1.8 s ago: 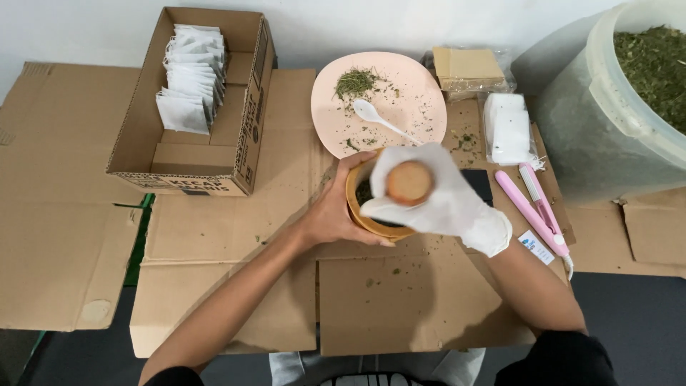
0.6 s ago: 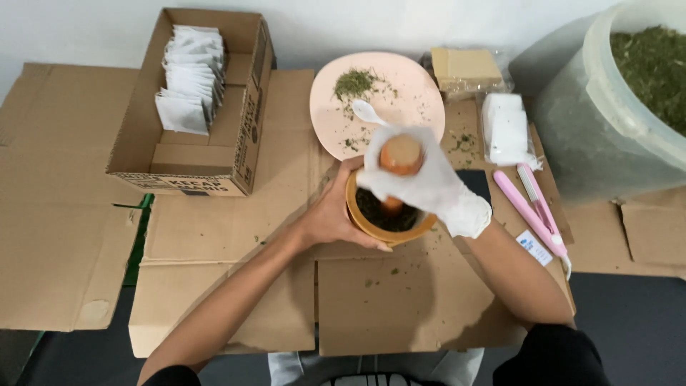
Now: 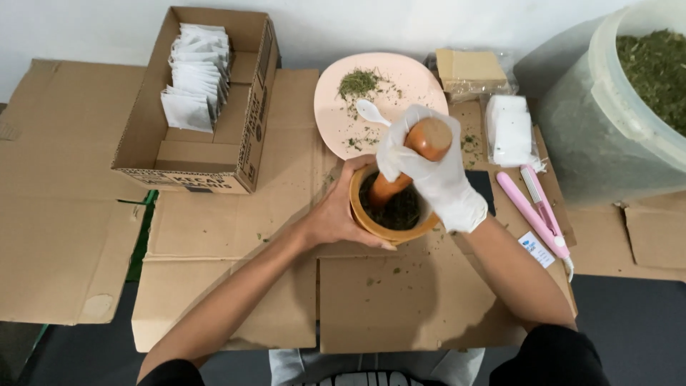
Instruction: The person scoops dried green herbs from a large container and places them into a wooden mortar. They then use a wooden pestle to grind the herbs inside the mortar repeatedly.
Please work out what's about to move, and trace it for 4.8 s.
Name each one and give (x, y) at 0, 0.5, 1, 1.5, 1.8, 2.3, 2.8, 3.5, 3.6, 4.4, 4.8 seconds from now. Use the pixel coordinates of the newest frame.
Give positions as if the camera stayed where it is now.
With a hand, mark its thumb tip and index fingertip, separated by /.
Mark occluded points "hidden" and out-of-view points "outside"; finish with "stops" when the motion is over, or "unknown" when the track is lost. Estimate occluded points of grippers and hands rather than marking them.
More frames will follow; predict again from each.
wooden pestle: (411, 159) (405, 169) (403, 171) (418, 157) (405, 177) (417, 162) (413, 167) (417, 154) (407, 173) (410, 169) (423, 175)
right hand: (371, 154)/(384, 161) (375, 156)/(389, 160) (367, 157)/(381, 159) (369, 185)/(384, 180) (370, 188)/(388, 182) (369, 174)/(386, 165) (374, 176)/(391, 170) (372, 179)/(389, 175) (367, 193)/(384, 189) (375, 159)/(379, 171) (370, 169)/(382, 171)

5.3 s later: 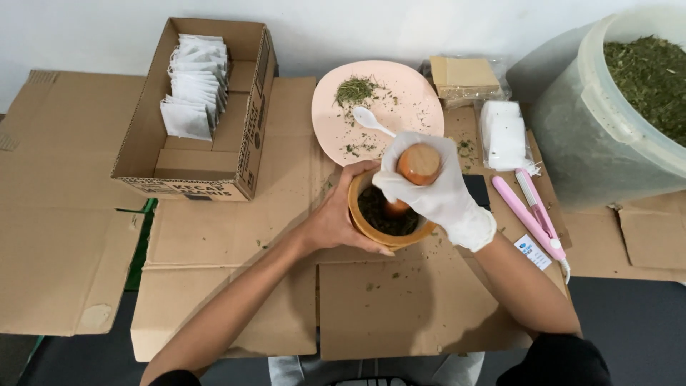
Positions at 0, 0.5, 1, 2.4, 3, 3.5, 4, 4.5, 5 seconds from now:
wooden pestle: (412, 177) (405, 177) (437, 193) (418, 181) (415, 199) (413, 191) (410, 187) (413, 180) (409, 176)
right hand: (374, 171)/(381, 178) (366, 188)/(379, 182) (405, 213)/(415, 201) (381, 199)/(385, 196) (374, 198)/(379, 199) (379, 214)/(379, 194) (383, 202)/(386, 185) (381, 186)/(388, 174) (385, 173)/(395, 167)

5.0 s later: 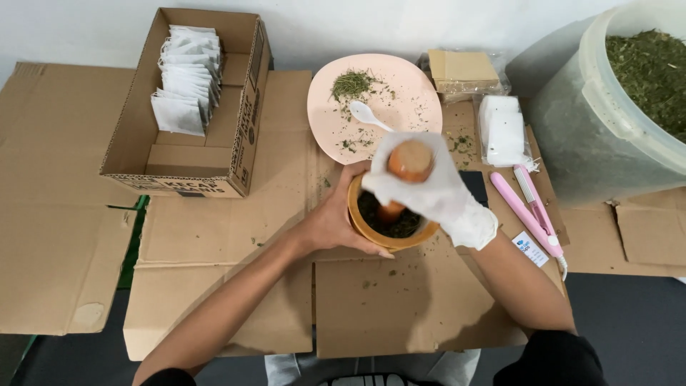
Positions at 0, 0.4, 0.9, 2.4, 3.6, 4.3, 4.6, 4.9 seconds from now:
wooden pestle: (404, 174) (418, 181) (437, 168) (413, 194) (414, 194) (429, 187) (407, 169) (399, 178)
right hand: (379, 170)/(389, 164) (403, 173)/(416, 170) (400, 172)/(415, 164) (370, 199)/(389, 202) (362, 205)/(380, 208) (378, 202)/(397, 204) (363, 178)/(381, 179) (362, 188)/(385, 191)

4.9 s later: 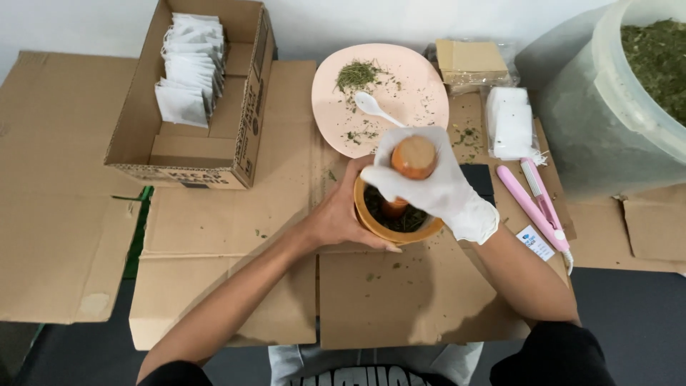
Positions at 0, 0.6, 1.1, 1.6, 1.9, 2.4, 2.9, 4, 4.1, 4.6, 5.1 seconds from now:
wooden pestle: (407, 170) (420, 158) (450, 183) (437, 162) (425, 180) (441, 162) (425, 174) (427, 176) (427, 180) (439, 171) (430, 171)
right hand: (370, 180)/(393, 184) (400, 121)/(409, 132) (386, 145)/(401, 150) (392, 179)/(404, 176) (393, 184)/(405, 184) (396, 155)/(408, 157) (388, 165)/(401, 178) (373, 192)/(387, 190) (370, 195)/(384, 192) (397, 187)/(409, 176) (410, 152)/(417, 161)

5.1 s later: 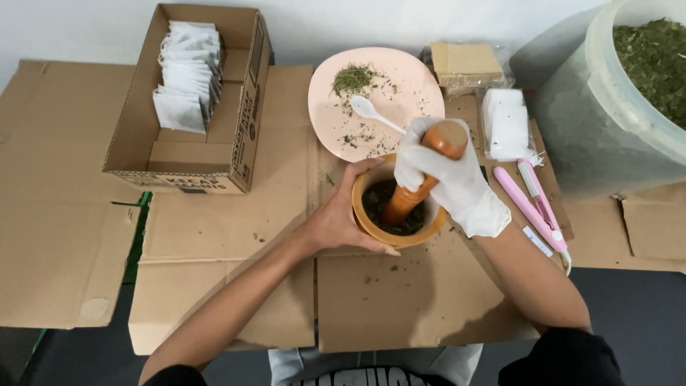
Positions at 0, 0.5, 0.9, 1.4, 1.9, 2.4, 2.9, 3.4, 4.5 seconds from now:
wooden pestle: (423, 175) (421, 168) (417, 173) (427, 165) (456, 170) (427, 171) (429, 189) (418, 177) (418, 176)
right hand: (403, 157)/(410, 165) (412, 152)/(418, 158) (368, 184)/(378, 173) (391, 197)/(398, 183) (435, 179)/(442, 171) (386, 190)/(399, 186) (421, 185)/(425, 186) (375, 175)/(382, 175) (377, 182)/(392, 176)

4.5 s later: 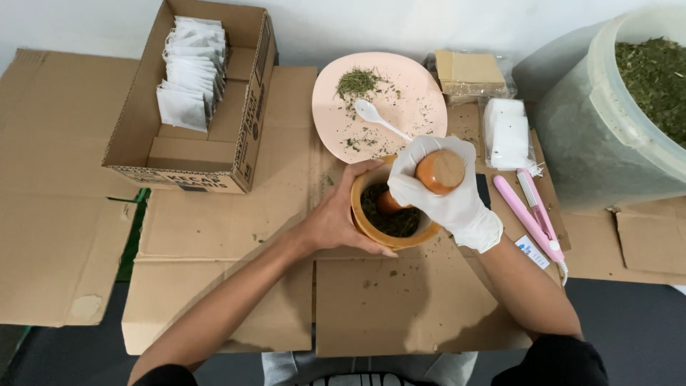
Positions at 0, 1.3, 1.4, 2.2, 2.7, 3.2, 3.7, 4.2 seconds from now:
wooden pestle: (426, 180) (421, 188) (415, 186) (411, 179) (424, 168) (408, 183) (410, 177) (424, 164)
right hand: (385, 185)/(400, 180) (372, 218)/(383, 202) (373, 219)/(383, 203) (373, 188)/(379, 181) (378, 175)/(390, 175) (372, 181)/(387, 176) (369, 188)/(378, 186) (394, 146)/(405, 154)

